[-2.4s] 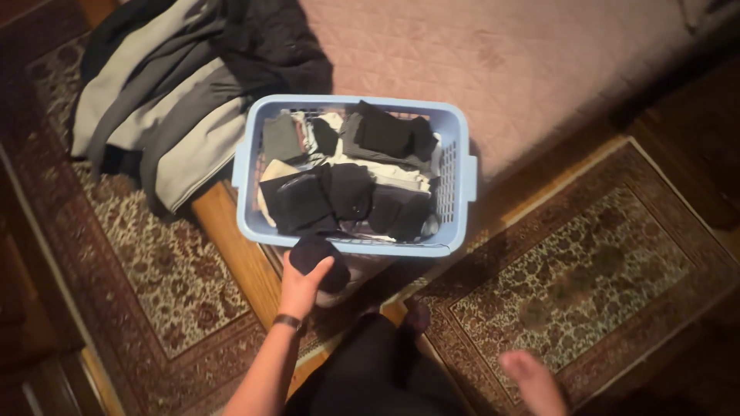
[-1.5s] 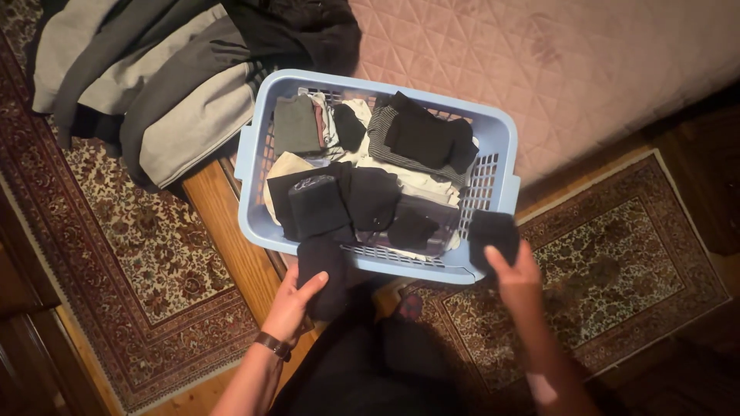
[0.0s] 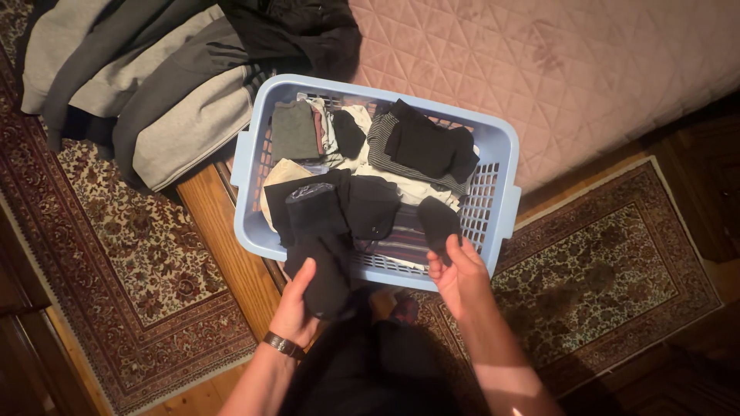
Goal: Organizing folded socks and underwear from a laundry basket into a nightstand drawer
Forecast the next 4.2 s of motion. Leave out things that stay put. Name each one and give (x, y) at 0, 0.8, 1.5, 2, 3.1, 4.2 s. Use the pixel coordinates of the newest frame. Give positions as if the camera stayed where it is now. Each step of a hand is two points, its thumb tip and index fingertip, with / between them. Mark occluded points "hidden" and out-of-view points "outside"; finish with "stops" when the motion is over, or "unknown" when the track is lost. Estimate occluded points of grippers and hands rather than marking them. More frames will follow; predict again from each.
dark navy sock pair: (321, 277) (391, 267) hidden hidden hidden (400, 251)
black sock bundle: (441, 226) (444, 226) (422, 225) (418, 232) (417, 262) (399, 217)
left hand: (314, 264)/(325, 258) (402, 268)/(380, 243) (415, 242)/(401, 218) (391, 217)/(390, 224) (357, 200)/(369, 231) (316, 204)/(319, 206)
right hand: (447, 240)/(455, 237) (452, 239)/(460, 234) (443, 240)/(446, 221) (447, 240)/(445, 224) (429, 236)/(416, 231) (459, 215)/(455, 196)

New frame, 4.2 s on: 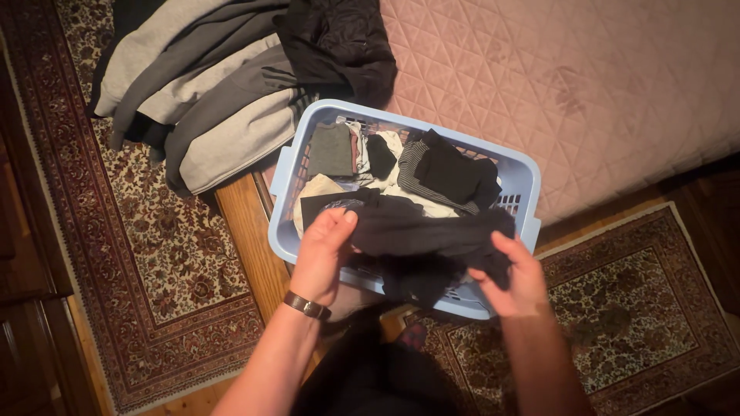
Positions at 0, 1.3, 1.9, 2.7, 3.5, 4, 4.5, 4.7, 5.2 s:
black sock bundle: (430, 236) (383, 284) (375, 274) (384, 261) (363, 166) (361, 172) stops
flat folded black socks: (449, 170) (449, 170) (449, 170) (449, 170) (442, 173) (447, 165) (518, 214) (521, 230) (504, 245)
navy socks with white logo: (399, 207) (399, 207) (399, 207) (399, 207) (399, 207) (399, 207) (408, 216) (410, 210) (428, 221)
left hand: (355, 217)/(356, 219) (381, 287)/(373, 288) (361, 249)/(347, 246) (365, 214)/(385, 233) (358, 165)/(350, 151) (356, 174)/(344, 157) (402, 234)/(385, 207) (403, 221)/(386, 210) (405, 217)/(406, 213)
right hand: (484, 239)/(482, 222) (385, 309)/(380, 262) (400, 285)/(393, 257) (406, 245)/(395, 236) (465, 180)/(458, 174) (453, 188)/(460, 161) (538, 216)/(522, 214) (541, 233)/(521, 231) (513, 248)/(505, 230)

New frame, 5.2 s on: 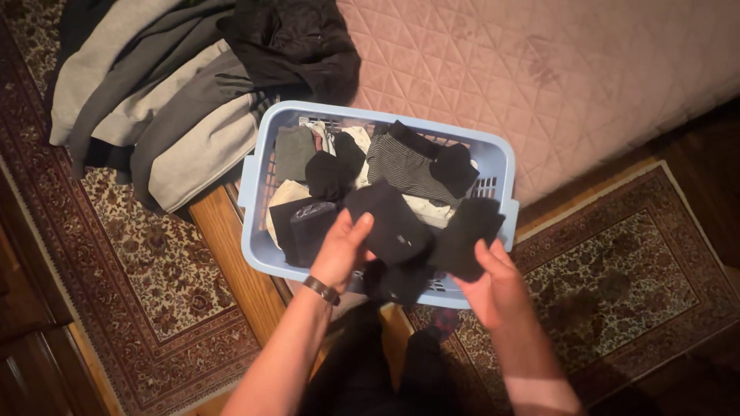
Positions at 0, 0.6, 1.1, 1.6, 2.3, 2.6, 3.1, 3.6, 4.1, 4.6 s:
flat folded black socks: (468, 238) (540, 325) (537, 331) (535, 336) (651, 319) (696, 312) outside outside outside (726, 223)
navy socks with white logo: (388, 222) (463, 309) (482, 363) (515, 289) (576, 331) (617, 327) (678, 245) outside outside (671, 233)
left hand: (369, 218)/(371, 213) (465, 310)/(450, 300) (467, 339)/(467, 338) (405, 277)/(395, 265) (574, 333)/(542, 311) (697, 341)/(645, 284) outside outside outside (739, 205)/(735, 215)
right hand: (478, 240)/(471, 221) (550, 314)/(555, 287) (504, 331)/(502, 332) (578, 288)/(563, 289) (656, 318)/(623, 307) (728, 326)/(687, 312) outside outside outside outside

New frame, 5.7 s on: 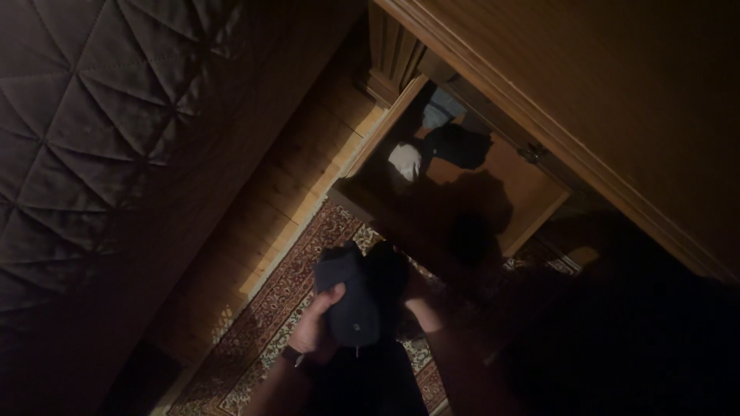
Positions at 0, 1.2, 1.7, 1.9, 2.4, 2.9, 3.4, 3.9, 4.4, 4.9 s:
flat folded black socks: (387, 277) (460, 216) hidden hidden hidden hidden hidden hidden hidden hidden
navy socks with white logo: (348, 297) (425, 203) hidden hidden hidden hidden hidden hidden hidden hidden
left hand: (342, 288)/(354, 276) (331, 403)/(334, 387) outside outside outside outside outside outside outside outside
right hand: (405, 281)/(407, 251) (439, 287)/(446, 281) unknown

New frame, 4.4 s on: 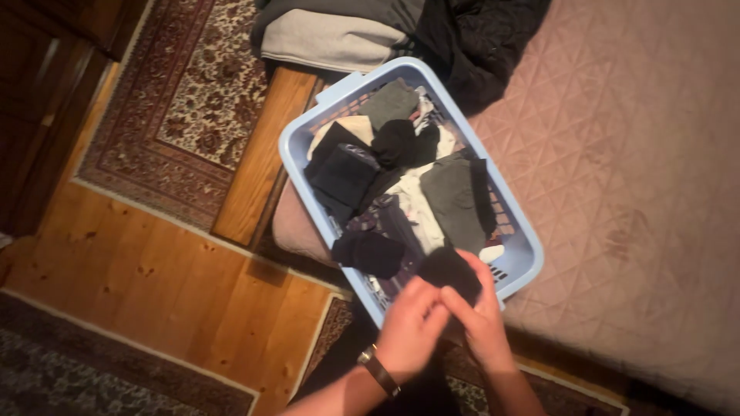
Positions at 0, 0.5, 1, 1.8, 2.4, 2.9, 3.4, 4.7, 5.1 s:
dark navy sock pair: (369, 253) (373, 251) (392, 263) (394, 258) (441, 317) outside outside outside outside
rolled black socks: (449, 275) (475, 323) (450, 316) (472, 306) (528, 355) outside outside outside outside
left hand: (443, 300)/(442, 306) (355, 254)/(345, 232) (366, 256)/(356, 251) (376, 261)/(376, 248) (465, 304)/(473, 317) outside outside outside outside
right hand: (446, 294)/(455, 254) (479, 303)/(475, 303) (453, 288)/(456, 287) (496, 301)/(471, 281) (553, 379)/(550, 339) outside outside outside outside

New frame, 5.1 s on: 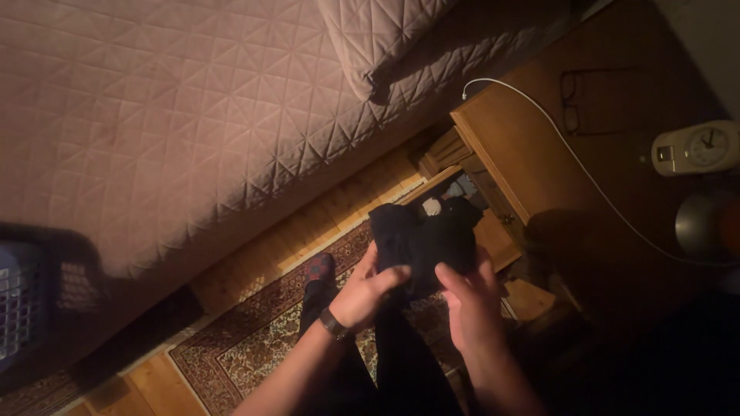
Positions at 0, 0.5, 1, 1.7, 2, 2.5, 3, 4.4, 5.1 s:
dark navy sock pair: (399, 245) (411, 256) (438, 248) (472, 238) (486, 233) stops
rolled black socks: (449, 242) (470, 249) (450, 269) (453, 256) (412, 250) (303, 271) (119, 291) (190, 272) (307, 260)
left hand: (405, 269)/(402, 232) (398, 246)/(413, 236) (432, 273)/(425, 267) (434, 262)/(430, 264) (384, 257)/(385, 266) (232, 233)/(238, 242) (12, 274)/(37, 278) (169, 295)/(176, 268) (313, 280)/(295, 234)
right hand: (439, 270)/(454, 235) (484, 270)/(479, 257) (449, 288)/(448, 275) (449, 272)/(452, 232) (424, 257)/(419, 220) (335, 244)/(318, 253) (168, 247)/(148, 255) (230, 265)/(214, 248) (293, 319)/(300, 256)

